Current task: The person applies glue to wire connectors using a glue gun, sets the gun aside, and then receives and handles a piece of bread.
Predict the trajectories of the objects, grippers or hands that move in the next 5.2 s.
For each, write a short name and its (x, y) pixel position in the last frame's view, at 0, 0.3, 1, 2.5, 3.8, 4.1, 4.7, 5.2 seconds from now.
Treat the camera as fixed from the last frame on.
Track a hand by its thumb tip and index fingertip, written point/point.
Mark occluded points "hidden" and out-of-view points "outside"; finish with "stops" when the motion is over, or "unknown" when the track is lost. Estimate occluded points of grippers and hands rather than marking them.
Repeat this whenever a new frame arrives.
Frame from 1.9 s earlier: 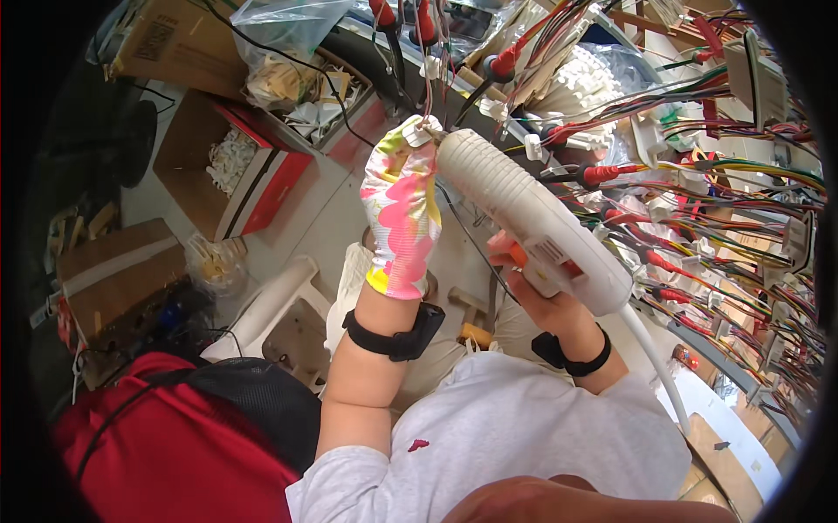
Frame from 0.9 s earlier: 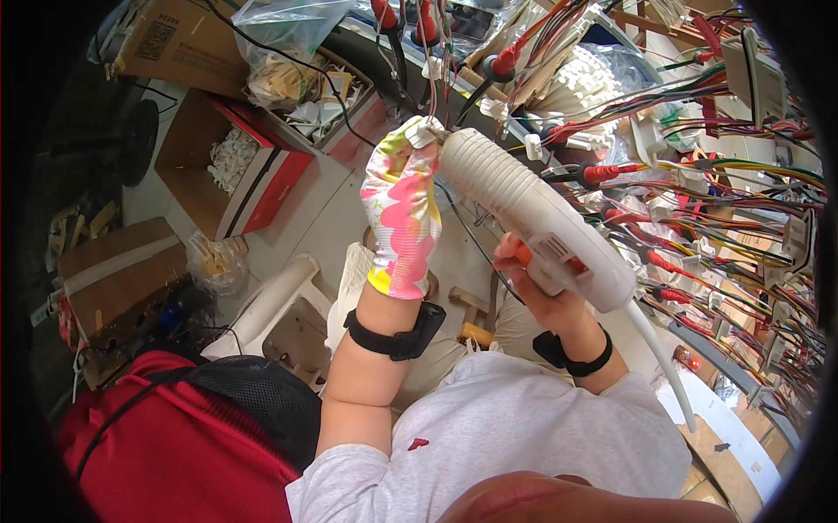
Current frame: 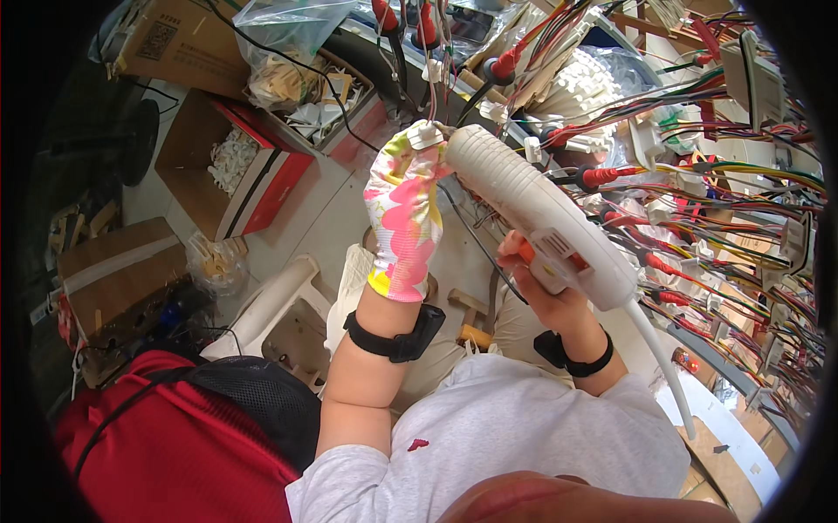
left hand: (436, 160)/(427, 132) (435, 156)/(425, 129) (434, 153)/(428, 130) (401, 144)/(417, 119) (399, 147)/(416, 121) (398, 147)/(415, 120) (400, 143)/(415, 119) (405, 144)/(426, 122)

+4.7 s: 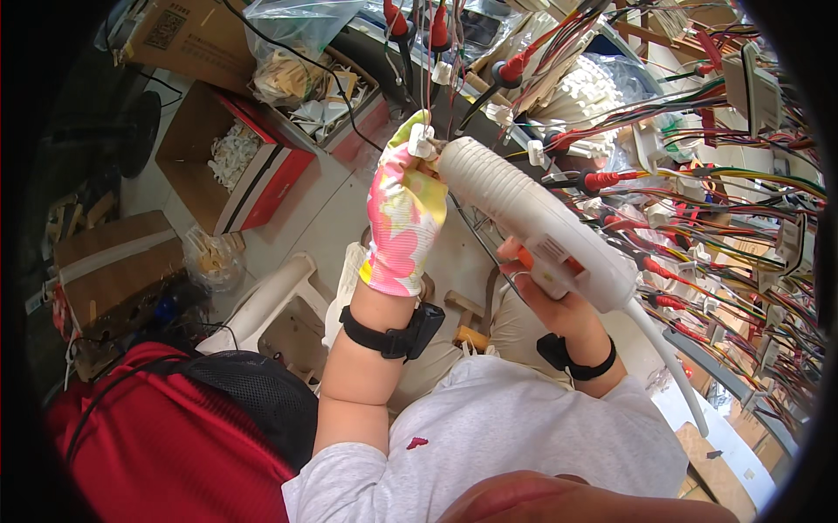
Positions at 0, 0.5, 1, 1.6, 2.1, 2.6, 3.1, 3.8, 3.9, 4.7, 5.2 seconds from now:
white hot glue gun: (541, 222) (544, 215) (545, 213) (541, 217) (549, 211) (542, 220) (543, 219) (505, 151) (485, 137) hidden hidden
white wire connector: (420, 143) (422, 146) (420, 134) (417, 132) (426, 139) (423, 139) (409, 121) hidden hidden hidden hidden
pink and yellow patterned glove: (405, 214) (407, 214) (398, 209) (397, 209) (405, 214) (407, 214) (396, 192) (446, 309) (452, 307) (79, 99) (103, 61)
left hand: (406, 142)/(421, 119) (410, 143)/(432, 122) (405, 139)/(407, 111) (399, 139)/(403, 111) (408, 146)/(420, 119) (410, 141)/(425, 115) (397, 132)/(403, 111) (506, 285)/(497, 226) (522, 270)/(506, 211) unknown
right hand: (523, 279)/(523, 234) (525, 274)/(525, 231) (524, 274)/(527, 227) (523, 274)/(526, 225) (525, 272)/(530, 219) (523, 278)/(525, 231) (527, 283)/(534, 235) (491, 270)/(491, 195) (489, 273)/(500, 190) (483, 275)/(473, 254) (469, 242)/(462, 228)

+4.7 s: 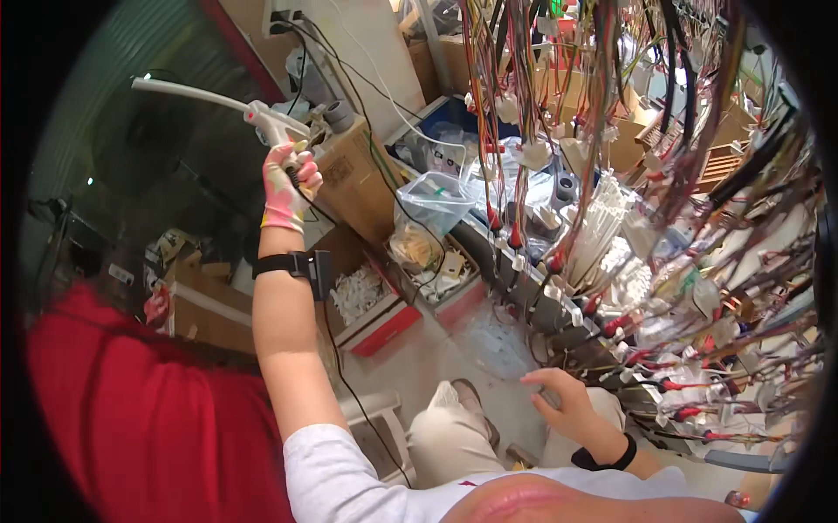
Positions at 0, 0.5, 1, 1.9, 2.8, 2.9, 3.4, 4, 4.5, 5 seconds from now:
white hot glue gun: (275, 127) (290, 121) (303, 121) (315, 137) stops
pink and yellow patterned glove: (285, 188) (297, 165) (303, 156) (341, 211) (537, 452) (536, 452) (517, 453) (521, 477) (565, 437) (490, 406)
left hand: (289, 142)/(298, 147) (295, 131)/(309, 134) (303, 123)/(321, 131) (338, 173)/(316, 172) (566, 413)/(579, 401) (562, 416)/(575, 404) (530, 434)/(553, 423) (562, 450)/(577, 443) (532, 496)/(526, 462) (495, 384)/(491, 361)
right hand: (536, 398)/(530, 381) (530, 379)/(525, 369) (526, 372)/(521, 362) (533, 403)/(531, 384) (536, 377)/(542, 394) (534, 377)/(541, 394) (547, 376)/(536, 378) (547, 409)/(545, 424) (606, 381)/(597, 396) (567, 428)/(574, 403)

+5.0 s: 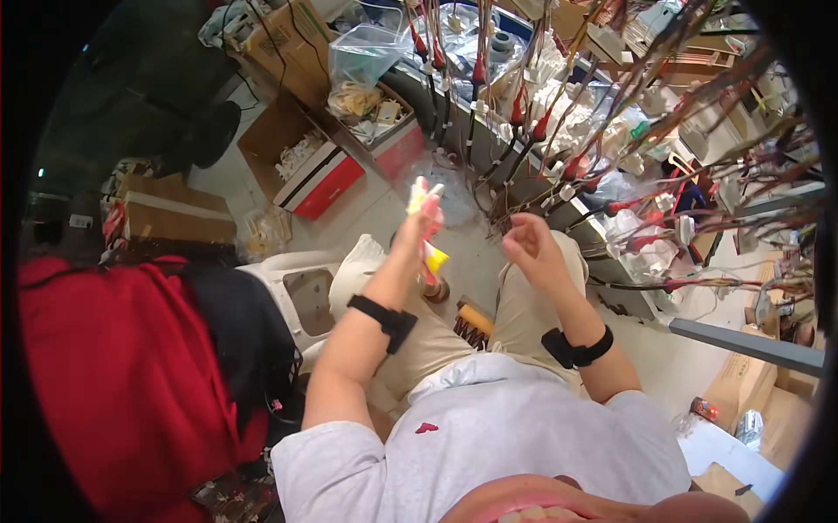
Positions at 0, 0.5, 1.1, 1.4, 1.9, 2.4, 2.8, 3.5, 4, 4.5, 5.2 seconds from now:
pink and yellow patterned glove: (427, 233) (370, 155) (385, 130) stops
left hand: (431, 211)/(427, 192) (363, 145)/(359, 144) (374, 126)/(353, 118) (358, 141)/(347, 139) (446, 262)/(434, 242) (436, 254)/(424, 244) (435, 254)/(425, 247) (437, 253)/(428, 249) (436, 259)/(423, 251) (426, 264)/(413, 258) (425, 262)/(413, 256)
right hand: (506, 244)/(512, 219) (488, 249)/(489, 238) (487, 237)/(488, 229) (494, 243)/(494, 230) (519, 263)/(527, 236) (520, 261)/(528, 238) (521, 258)/(529, 236) (518, 244)/(532, 227) (499, 215)/(510, 195) stops

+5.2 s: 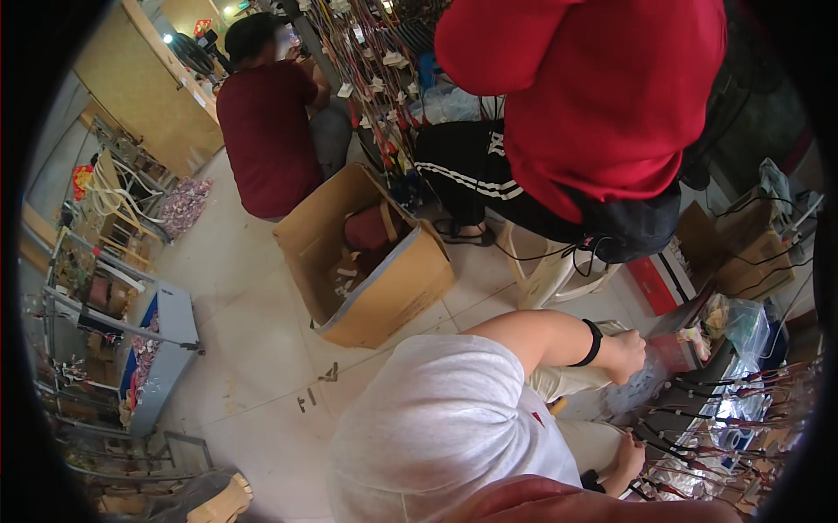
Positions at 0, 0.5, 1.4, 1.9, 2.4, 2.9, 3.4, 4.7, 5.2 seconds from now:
left hand: (622, 376)/(624, 365) (623, 377)/(625, 366) (624, 382)/(625, 369) (624, 381)/(626, 370) (623, 383)/(625, 370) (623, 384)/(625, 371) (622, 383)/(624, 372) (624, 368)/(628, 360) (638, 366)/(659, 355)
right hand: (630, 435)/(634, 444) (629, 436)/(635, 444) (631, 437)/(634, 445) (630, 437)/(635, 445) (630, 438)/(635, 446) (630, 438)/(634, 446) (631, 439)/(634, 447) (621, 472)/(636, 470) (586, 504)/(598, 492)

